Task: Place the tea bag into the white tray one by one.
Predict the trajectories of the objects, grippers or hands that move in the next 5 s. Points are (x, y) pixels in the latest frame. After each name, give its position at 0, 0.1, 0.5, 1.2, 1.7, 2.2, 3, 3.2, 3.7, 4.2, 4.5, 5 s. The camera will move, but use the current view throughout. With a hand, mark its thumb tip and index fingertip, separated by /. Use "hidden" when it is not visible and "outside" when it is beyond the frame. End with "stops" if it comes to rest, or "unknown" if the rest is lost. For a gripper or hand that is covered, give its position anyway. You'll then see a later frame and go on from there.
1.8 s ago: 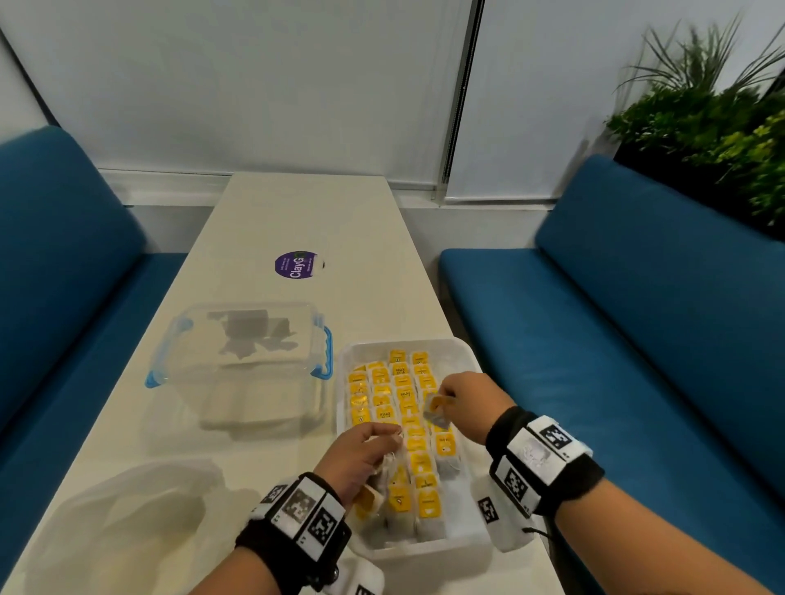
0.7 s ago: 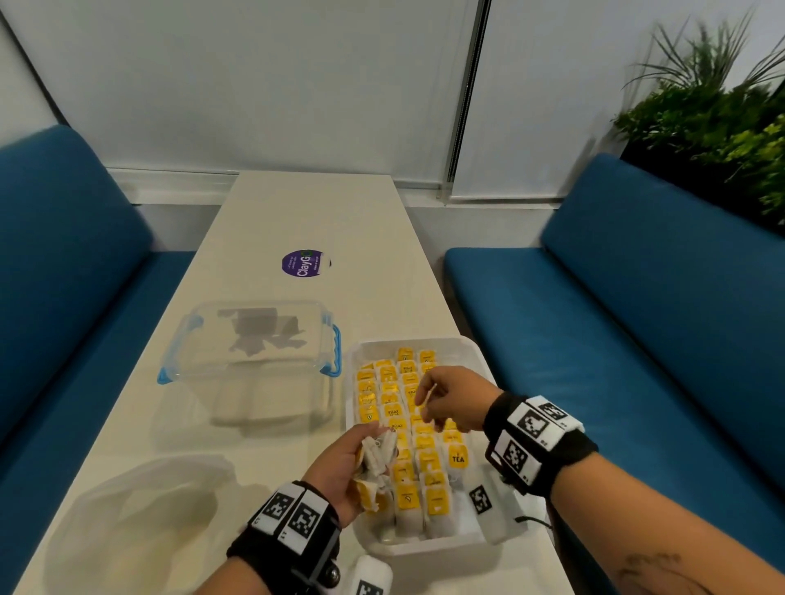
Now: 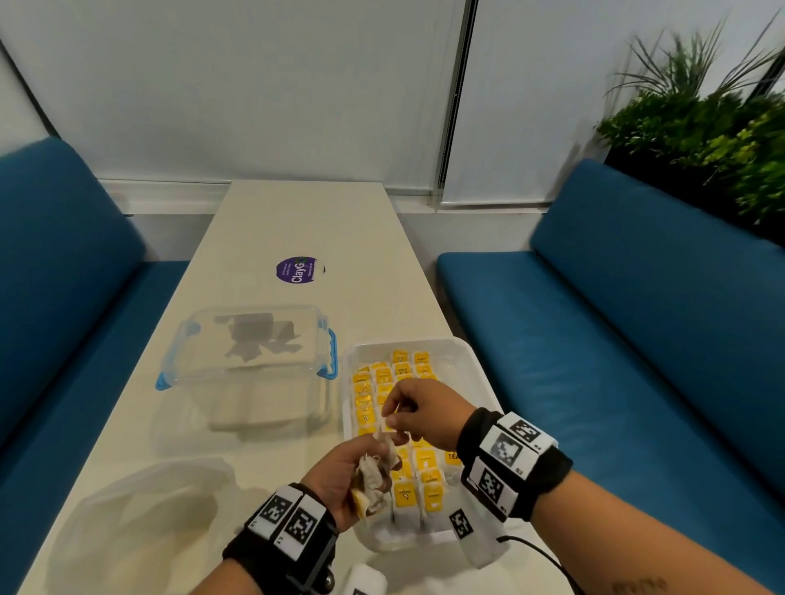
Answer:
tea bag with yellow tag: hidden hidden (377, 425) (408, 395) (433, 425) (471, 478) (457, 469) stops
bunch of tea bags: (370, 481) (365, 470) (359, 463) (359, 462) (362, 462) (365, 465) (361, 469) (364, 461) (367, 461) (368, 460) (367, 476) (363, 477)
left hand: (396, 452)/(407, 446) (378, 443)/(403, 425) (367, 430)/(390, 396) (372, 425)/(384, 407) (376, 423)/(388, 411) (379, 427)/(394, 418) (369, 434)/(390, 427) (371, 424)/(392, 421) (371, 417)/(400, 420) (373, 408)/(394, 407) (382, 434)/(384, 426) (385, 432)/(384, 429)
right hand: (387, 419)/(387, 417) (405, 405)/(400, 402) (389, 435)/(385, 434) (420, 389)/(424, 390) (441, 407)/(429, 406) (479, 476)/(469, 464) (452, 421)/(457, 415) (430, 414)/(435, 401) (375, 441)/(384, 436) (387, 430)/(392, 395) (403, 405)/(402, 393) (399, 432)/(375, 416)

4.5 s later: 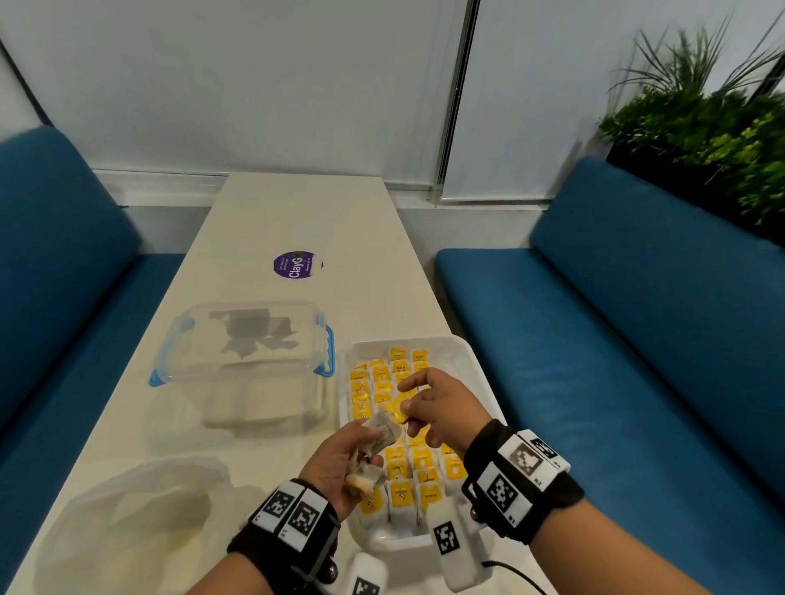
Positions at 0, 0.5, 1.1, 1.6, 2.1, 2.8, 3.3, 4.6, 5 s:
tea bag with yellow tag: (384, 428) (386, 433) (432, 420) (463, 446) (462, 496) (456, 484) hidden hidden hidden
tea bag with yellow tag: hidden hidden hidden hidden hidden hidden (383, 458) (465, 500) (462, 491)
bunch of tea bags: (363, 476) (359, 477) (356, 474) (358, 476) (360, 476) (365, 466) (362, 456) hidden hidden
left hand: (379, 434)/(381, 426) (382, 431)/(381, 428) (378, 426)/(381, 427) (379, 426)/(384, 427) (382, 428)/(386, 428) (368, 411)/(391, 419) (385, 416)/(393, 417) (377, 432)/(390, 430) (376, 443)/(387, 435)
right hand: (401, 404)/(399, 392) (396, 432)/(372, 416) (438, 409)/(446, 406) (460, 441)/(462, 438) (473, 494)/(461, 477) (440, 414)/(443, 406) (383, 445)/(384, 437) (473, 497)/(456, 481) (461, 495)/(456, 475)

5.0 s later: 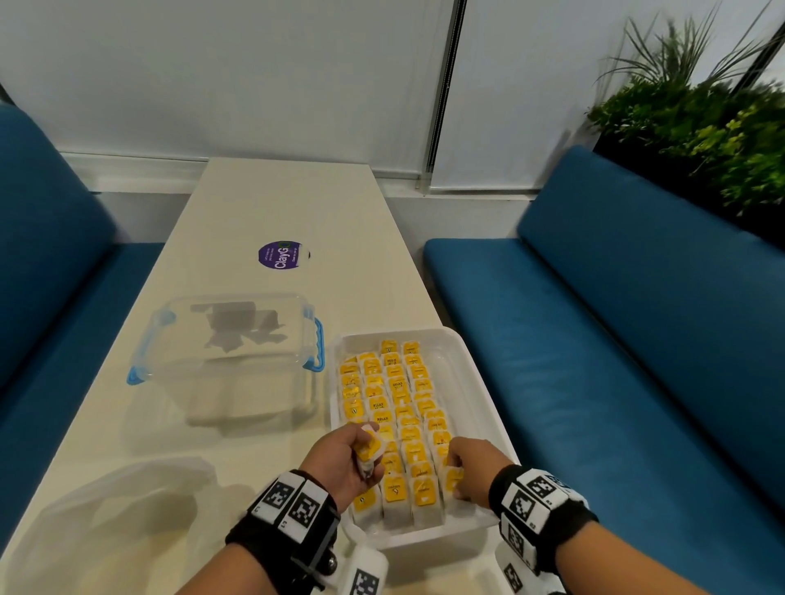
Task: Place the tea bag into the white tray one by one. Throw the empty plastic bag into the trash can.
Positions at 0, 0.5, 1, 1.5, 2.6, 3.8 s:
tea bag with yellow tag: (369, 449) (394, 441) (403, 428) (413, 458) hidden hidden
translucent plastic bag: (110, 528) (110, 528) (110, 528) (110, 528) (110, 528) (97, 571)
left hand: (368, 439)/(380, 430) (382, 465)/(411, 427) (415, 449)/(420, 423) (354, 431)/(363, 419) (336, 441)/(346, 434) (111, 487)/(44, 471)
right hand: (454, 488)/(449, 469) (442, 426)/(417, 408) (395, 446)/(402, 413) (411, 445)/(414, 449) (348, 454)/(366, 438) (151, 481)/(121, 455)

